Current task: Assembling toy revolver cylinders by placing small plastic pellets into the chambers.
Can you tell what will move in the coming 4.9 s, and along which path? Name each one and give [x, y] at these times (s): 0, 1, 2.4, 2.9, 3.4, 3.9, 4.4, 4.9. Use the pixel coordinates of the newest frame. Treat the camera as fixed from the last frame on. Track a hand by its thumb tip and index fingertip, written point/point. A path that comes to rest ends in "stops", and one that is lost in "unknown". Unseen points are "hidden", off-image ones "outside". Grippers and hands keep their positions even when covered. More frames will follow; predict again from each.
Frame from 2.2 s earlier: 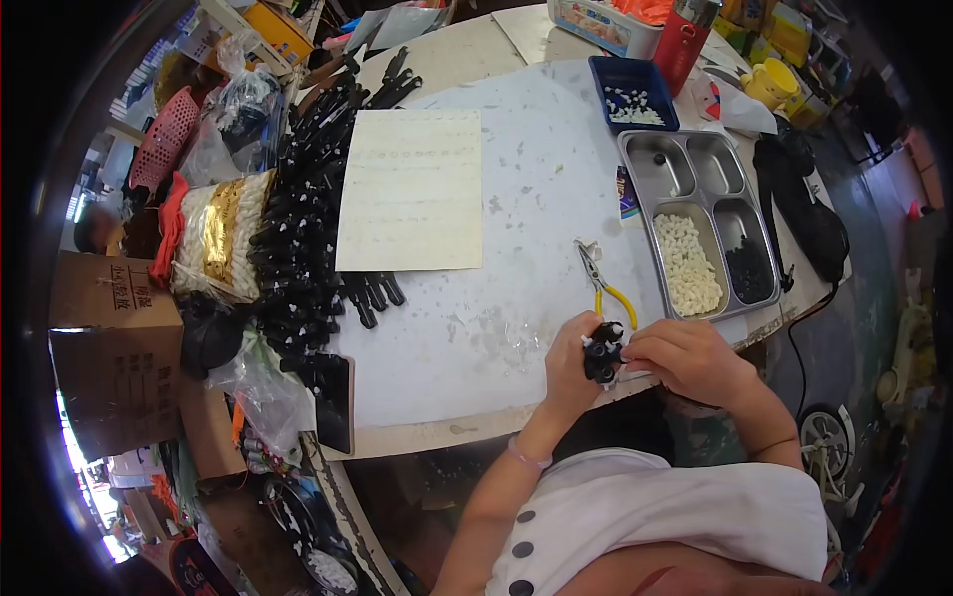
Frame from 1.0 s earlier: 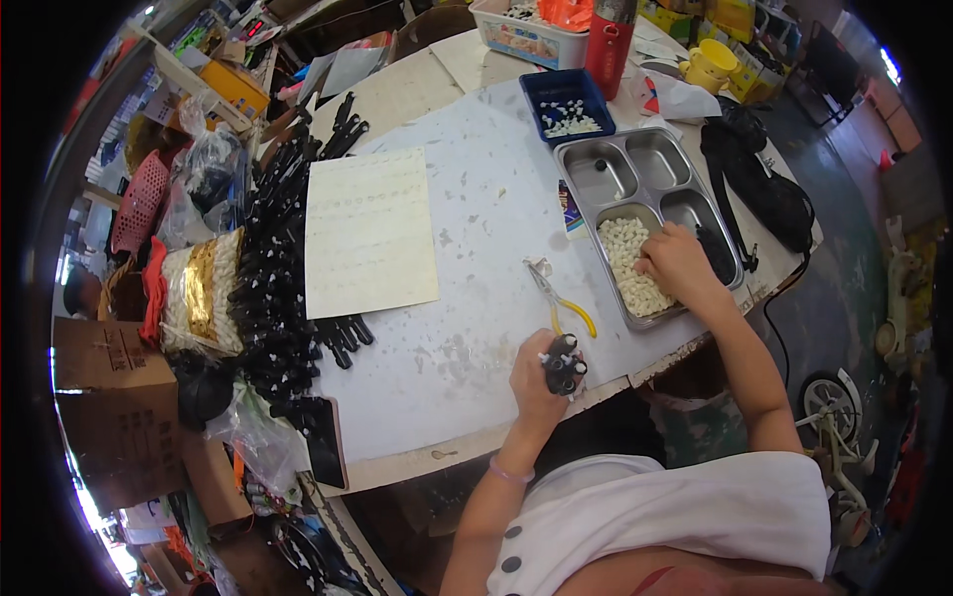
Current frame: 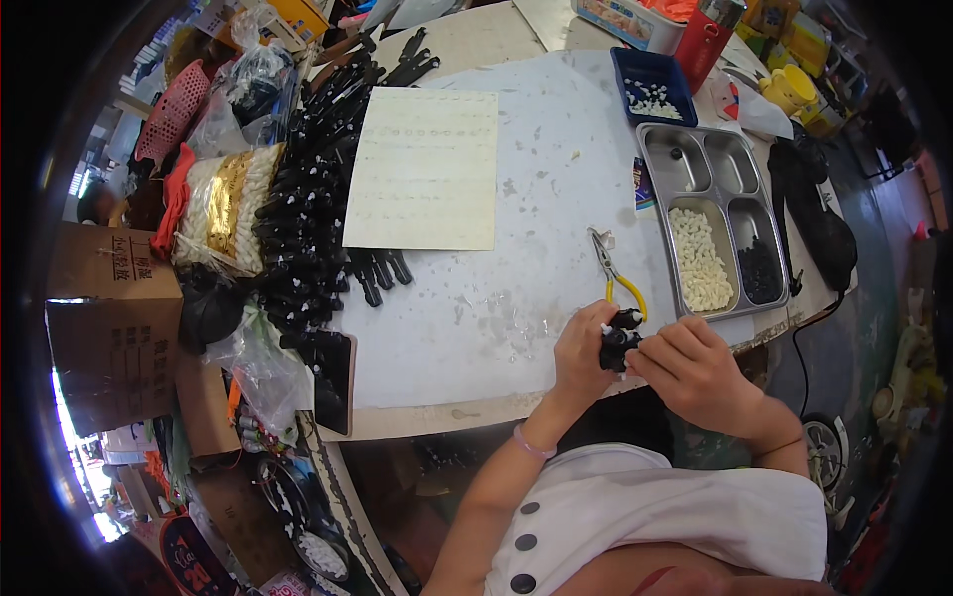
bunch of black plastic toy gun parts: [618, 341] [609, 339] [614, 338] [611, 343] [619, 351] [618, 348] [614, 348] [598, 306]
left hand: [627, 337]/[609, 305] [619, 332]/[605, 311] [623, 335]/[607, 303] [623, 341]/[609, 304] [622, 345]/[618, 310] [624, 343]/[617, 307] [625, 335]/[618, 308] [603, 314]/[587, 272]
right hand: [638, 372]/[640, 361] [698, 289]/[702, 281] [632, 338]/[635, 324] [644, 335]/[640, 327] [658, 357]/[654, 342] [652, 351]/[648, 336] [644, 363]/[648, 346] [641, 316]/[643, 309]

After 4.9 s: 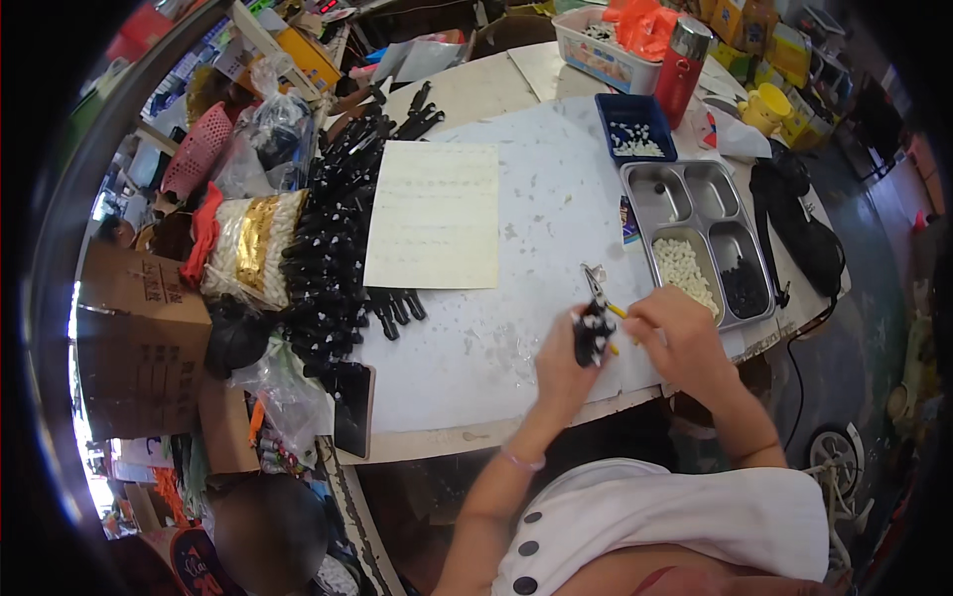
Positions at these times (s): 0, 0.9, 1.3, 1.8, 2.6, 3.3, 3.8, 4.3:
bunch of black plastic toy gun parts: [591, 334] [553, 220] stops
bunch of black plastic toy gun parts: [395, 307] [395, 307] [395, 307] [396, 292] [395, 316] [420, 332] [299, 314] [305, 306]
yellow-handled pliers: [603, 299] [643, 297] [650, 310] stops
left hand: [597, 341]/[579, 303] [585, 287]/[590, 242] [448, 286]/[430, 253] [402, 277]/[373, 255] [396, 310]/[421, 300] [444, 326]/[406, 303] [303, 325]/[291, 283] [310, 319]/[293, 285]
right hand: [627, 337]/[628, 332] [636, 350]/[634, 318] [588, 367]/[580, 357] [585, 362]/[578, 355] stops

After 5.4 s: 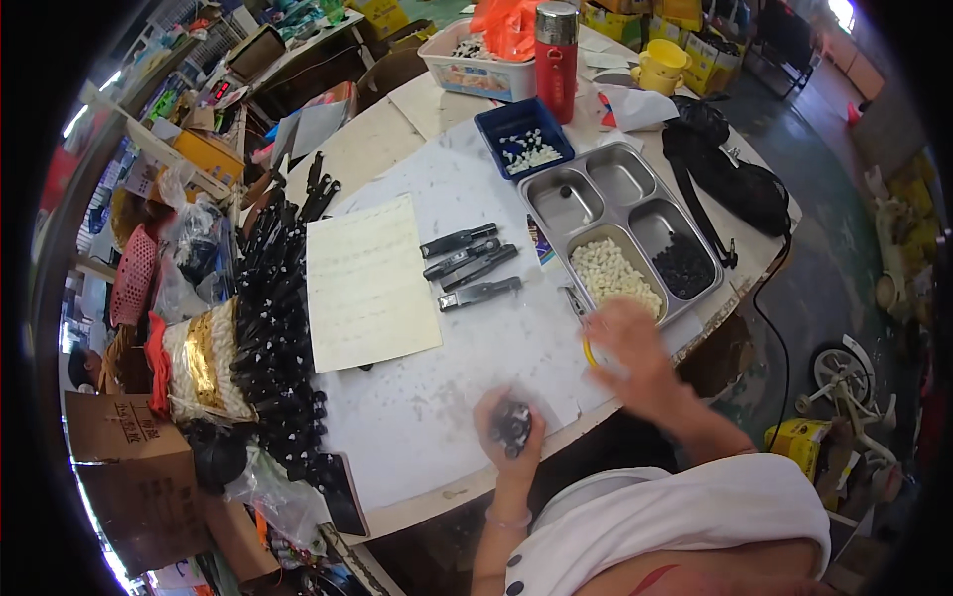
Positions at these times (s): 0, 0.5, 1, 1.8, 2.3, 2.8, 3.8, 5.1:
bunch of black plastic toy gun parts: [511, 426] [551, 405] [549, 408] [562, 402] [573, 395] [576, 391] [567, 400] [571, 397]
left hand: [529, 407]/[489, 392] [574, 395]/[547, 373] [574, 395]/[543, 375] [578, 391]/[555, 370] [586, 387]/[557, 362] [590, 389]/[559, 361] [583, 390]/[556, 368] [596, 392]/[557, 360]
right hand: [587, 372]/[586, 334] [686, 273]/[688, 266] [683, 289]/[686, 283] [669, 282]/[674, 273] [590, 367]/[577, 358] [607, 364]/[587, 365] [683, 258]/[685, 250] [605, 392]/[601, 380]

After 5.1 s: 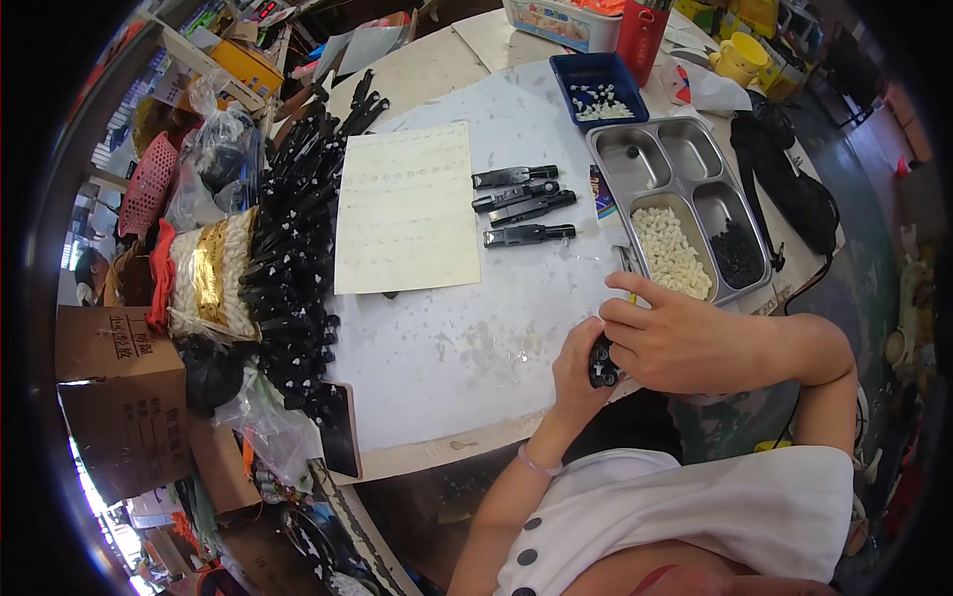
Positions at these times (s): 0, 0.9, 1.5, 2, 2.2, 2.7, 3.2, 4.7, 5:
left hand: [628, 362]/[597, 320] [621, 356]/[599, 324] [603, 361]/[585, 328] [605, 359]/[586, 328] [619, 355]/[598, 323] [623, 361]/[602, 324] [624, 361]/[600, 321] unknown
right hand: [651, 362]/[649, 348] [664, 348]/[648, 352] [726, 274]/[732, 267] [728, 260]/[734, 252] [664, 325]/[667, 312] [637, 358]/[620, 346] [644, 351]/[623, 353] [721, 267]/[724, 261] [722, 265]/[724, 257]

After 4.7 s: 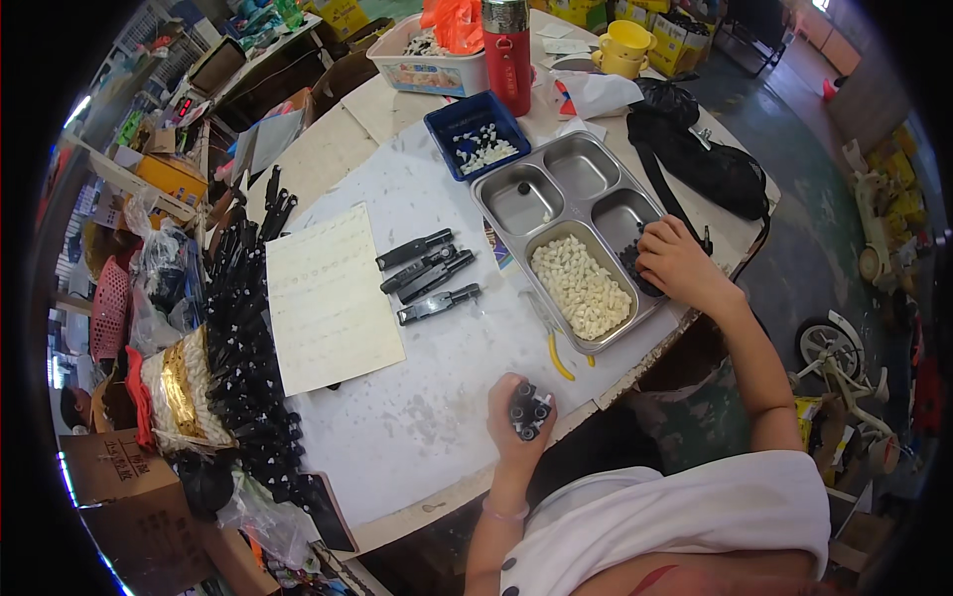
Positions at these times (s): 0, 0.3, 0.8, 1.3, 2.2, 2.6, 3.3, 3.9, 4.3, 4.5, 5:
bunch of black plastic toy gun parts: hidden [530, 410] [539, 403] [544, 394] [544, 397] [541, 401] [543, 401] [547, 398] [547, 398] [550, 397] [555, 406]
right hand: [645, 274]/[646, 267] [645, 272]/[646, 263] [561, 430]/[554, 424] [568, 422]/[557, 415] [569, 407]/[548, 424] [610, 306]/[606, 294] [586, 313]/[583, 298] [551, 388]/[539, 379] [547, 387]/[538, 379] [554, 387]/[543, 378] [580, 394]/[579, 381]

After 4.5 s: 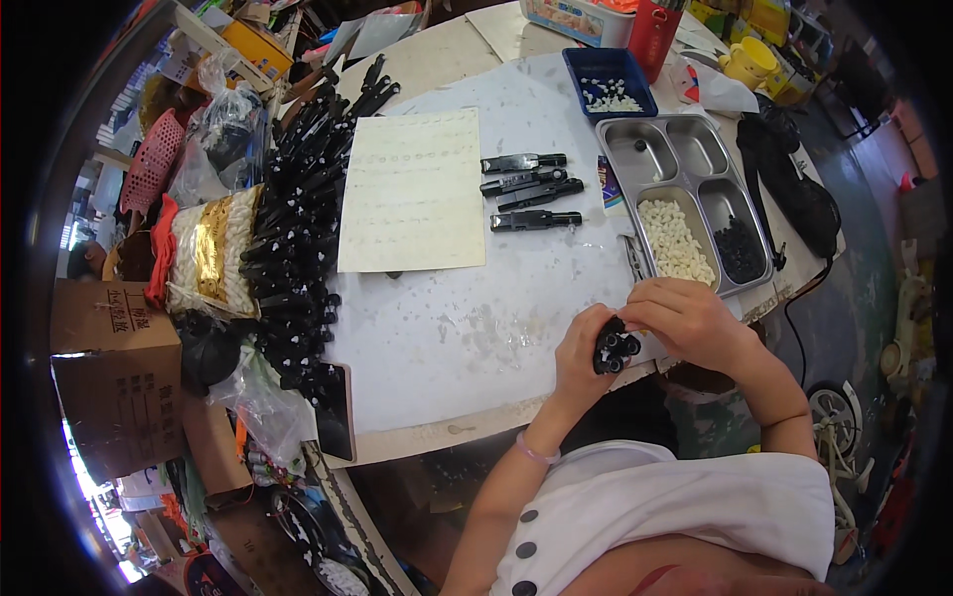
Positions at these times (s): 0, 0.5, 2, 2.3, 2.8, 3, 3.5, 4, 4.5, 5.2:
right hand: [639, 330]/[634, 316] [655, 346]/[659, 332] [653, 357]/[640, 344] [648, 360]/[636, 341] [657, 366]/[653, 355] [658, 368]/[657, 360] [644, 335]/[659, 325] [679, 269]/[681, 262] [609, 346]/[628, 340] [642, 355]/[640, 344]

